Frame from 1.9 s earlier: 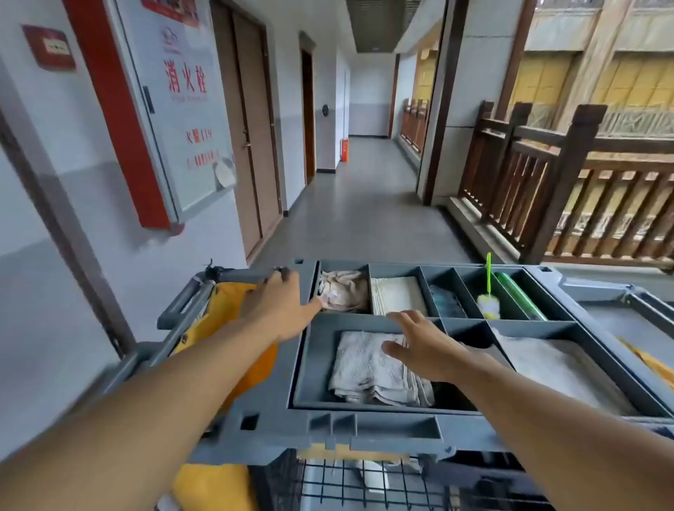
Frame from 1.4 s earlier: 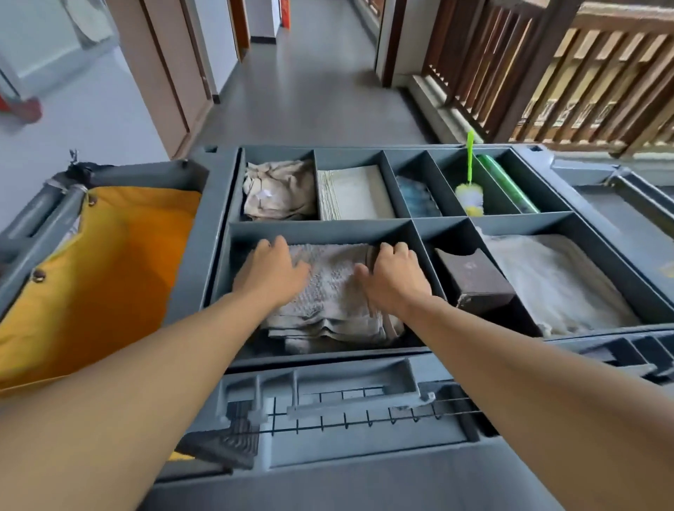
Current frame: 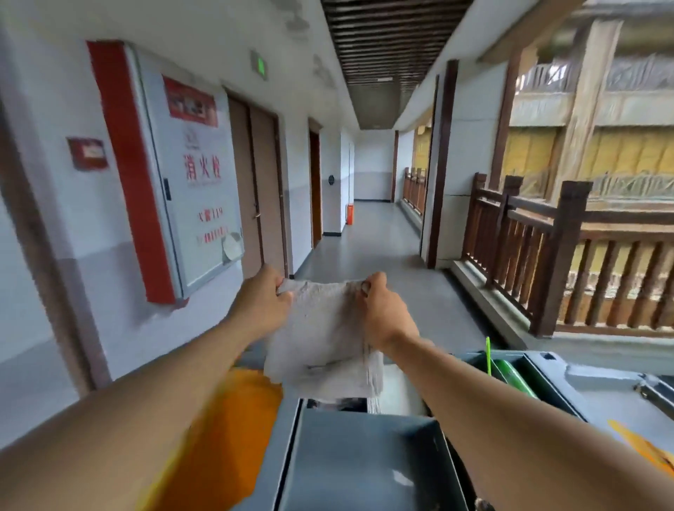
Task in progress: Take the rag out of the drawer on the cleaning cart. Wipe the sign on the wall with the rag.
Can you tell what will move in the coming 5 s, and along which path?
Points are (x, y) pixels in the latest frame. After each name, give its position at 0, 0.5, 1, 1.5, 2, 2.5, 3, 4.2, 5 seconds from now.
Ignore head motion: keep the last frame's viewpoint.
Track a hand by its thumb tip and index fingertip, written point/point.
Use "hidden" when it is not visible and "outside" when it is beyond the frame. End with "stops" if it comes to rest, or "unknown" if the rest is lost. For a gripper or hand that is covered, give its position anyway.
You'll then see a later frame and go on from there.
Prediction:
folded gray rag: (324, 338) (143, 160) hidden hidden hidden hidden hidden hidden hidden
left hand: (289, 290)/(280, 289) (13, 43)/outside unknown
right hand: (373, 297)/(371, 296) (220, 81)/(223, 79) unknown

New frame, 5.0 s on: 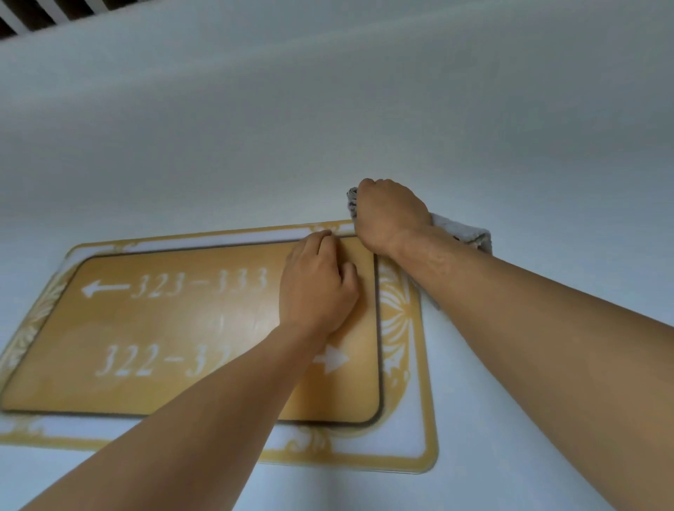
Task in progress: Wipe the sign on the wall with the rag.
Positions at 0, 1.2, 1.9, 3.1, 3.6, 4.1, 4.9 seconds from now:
folded gray rag: (421, 232) (308, 252) (242, 257) (73, 265) (71, 281) (61, 315) (4, 412)
left hand: (341, 265)/(335, 252) (185, 300)/(199, 278) (165, 301)/(181, 288) outside/(9, 297) outside/(9, 296) outside outside
right hand: (363, 205)/(362, 201) (269, 225)/(272, 214) (204, 227)/(209, 219) (46, 250)/(35, 257) (32, 260)/(36, 260) (11, 294)/(24, 287) outside

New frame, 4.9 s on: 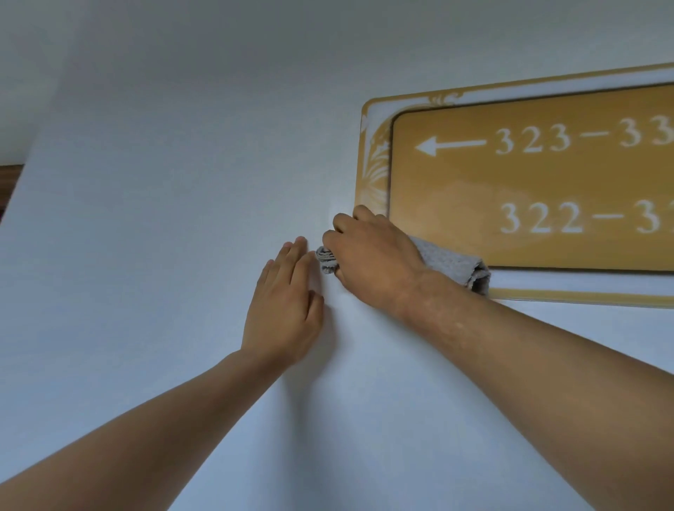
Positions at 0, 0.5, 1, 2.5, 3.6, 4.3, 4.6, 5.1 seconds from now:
folded gray rag: (409, 266) (424, 305) (481, 309) outside outside outside outside outside
left hand: (309, 292)/(309, 248) (360, 320)/(335, 262) (402, 324)/(377, 271) (612, 304)/(565, 254) outside outside outside outside
right hand: (334, 254)/(329, 244) (354, 299)/(333, 281) (420, 301)/(395, 289) outside outside outside outside outside

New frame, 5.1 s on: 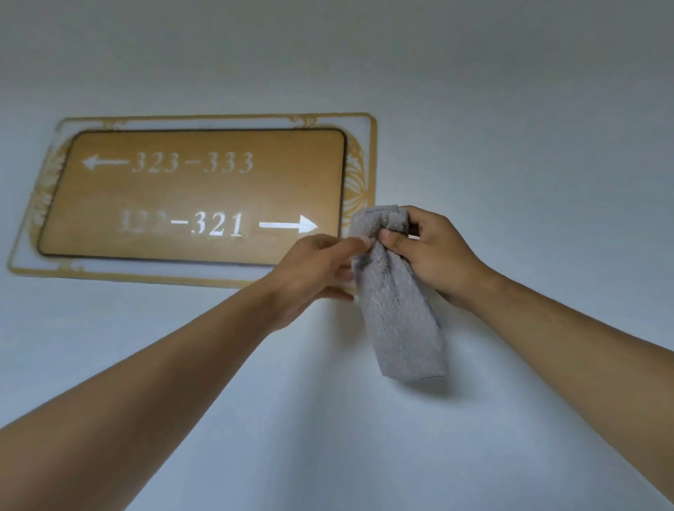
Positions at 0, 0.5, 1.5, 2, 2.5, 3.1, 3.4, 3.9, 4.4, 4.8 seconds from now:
folded gray rag: (396, 292) (364, 222) (339, 234) (345, 160) (326, 118) (322, 143) (313, 177) (306, 243) (305, 245) (298, 217)
left hand: (368, 240)/(364, 257) (368, 205)/(352, 204) (283, 221)/(286, 187) (293, 189)/(291, 178) (278, 181)/(265, 150) (273, 185)/(272, 159) (250, 216)/(258, 183) (233, 241)/(242, 209) (231, 244)/(238, 215) (232, 249)/(239, 219)
right hand: (380, 232)/(373, 221) (373, 180)/(384, 140) (312, 225)/(338, 182) (316, 149)/(337, 104) (292, 107)/(321, 68) (293, 139)/(314, 95) (287, 175)/(307, 127) (282, 243)/(297, 191) (282, 244)/(297, 193) (275, 216)/(285, 166)

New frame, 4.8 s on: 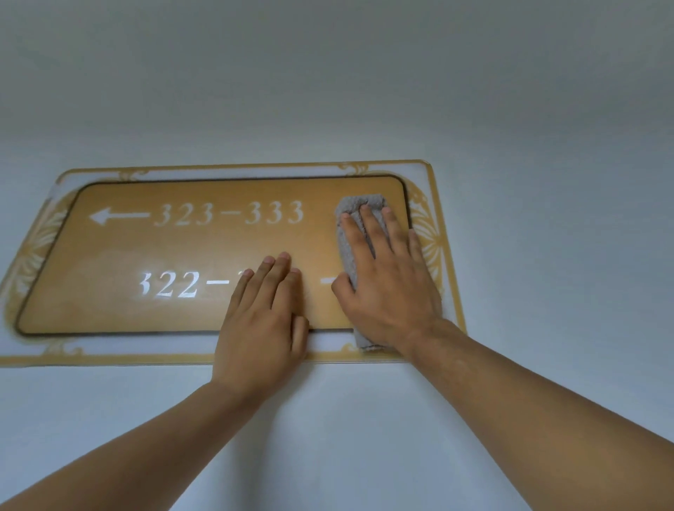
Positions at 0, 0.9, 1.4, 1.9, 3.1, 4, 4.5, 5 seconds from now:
folded gray rag: (370, 270) (343, 217) (330, 189) (324, 175) (311, 220) (286, 320) (280, 325) (276, 316)
left hand: (293, 314)/(292, 276) (248, 242)/(245, 218) (244, 237)/(236, 204) (244, 235)/(229, 205) (240, 238)/(227, 207) (238, 243)/(225, 209) (232, 259)/(222, 225) (226, 257)/(223, 245)
right hand: (343, 270)/(352, 213) (311, 210)/(330, 161) (298, 181)/(320, 140) (290, 166)/(317, 129) (276, 219)/(298, 173) (259, 328)/(270, 263) (245, 325)/(260, 263) (236, 320)/(249, 257)

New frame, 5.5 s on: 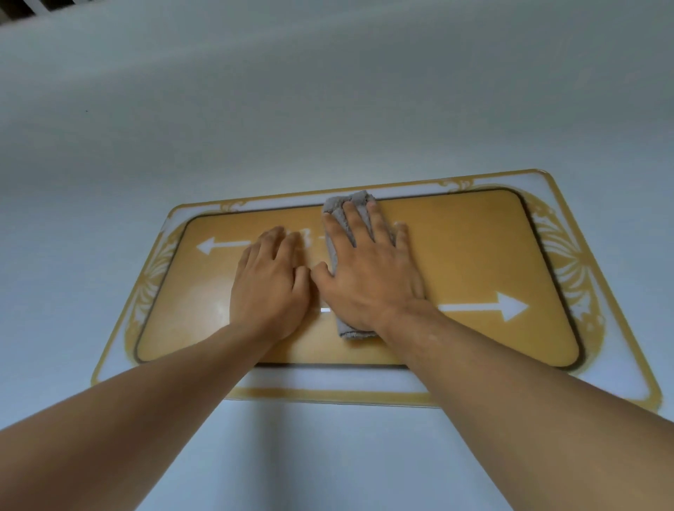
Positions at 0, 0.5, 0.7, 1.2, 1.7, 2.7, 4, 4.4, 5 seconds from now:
folded gray rag: (355, 263) (342, 217) (338, 209) (335, 214) (335, 236) (318, 331) (300, 277) (290, 237) (279, 205)
left hand: (300, 265)/(296, 236) (295, 253)/(286, 250) (282, 245)/(268, 217) (276, 242)/(267, 235) (278, 244)/(267, 230) (255, 309)/(248, 277) (242, 286)/(246, 263) (234, 268)/(235, 240) (229, 264)/(227, 244)
right hand: (319, 258)/(330, 209) (306, 211)/(323, 171) (300, 203)/(319, 165) (296, 214)/(313, 170) (297, 237)/(313, 190) (279, 334)/(295, 271) (267, 274)/(283, 221) (254, 234)/(277, 192) (245, 198)/(270, 168)

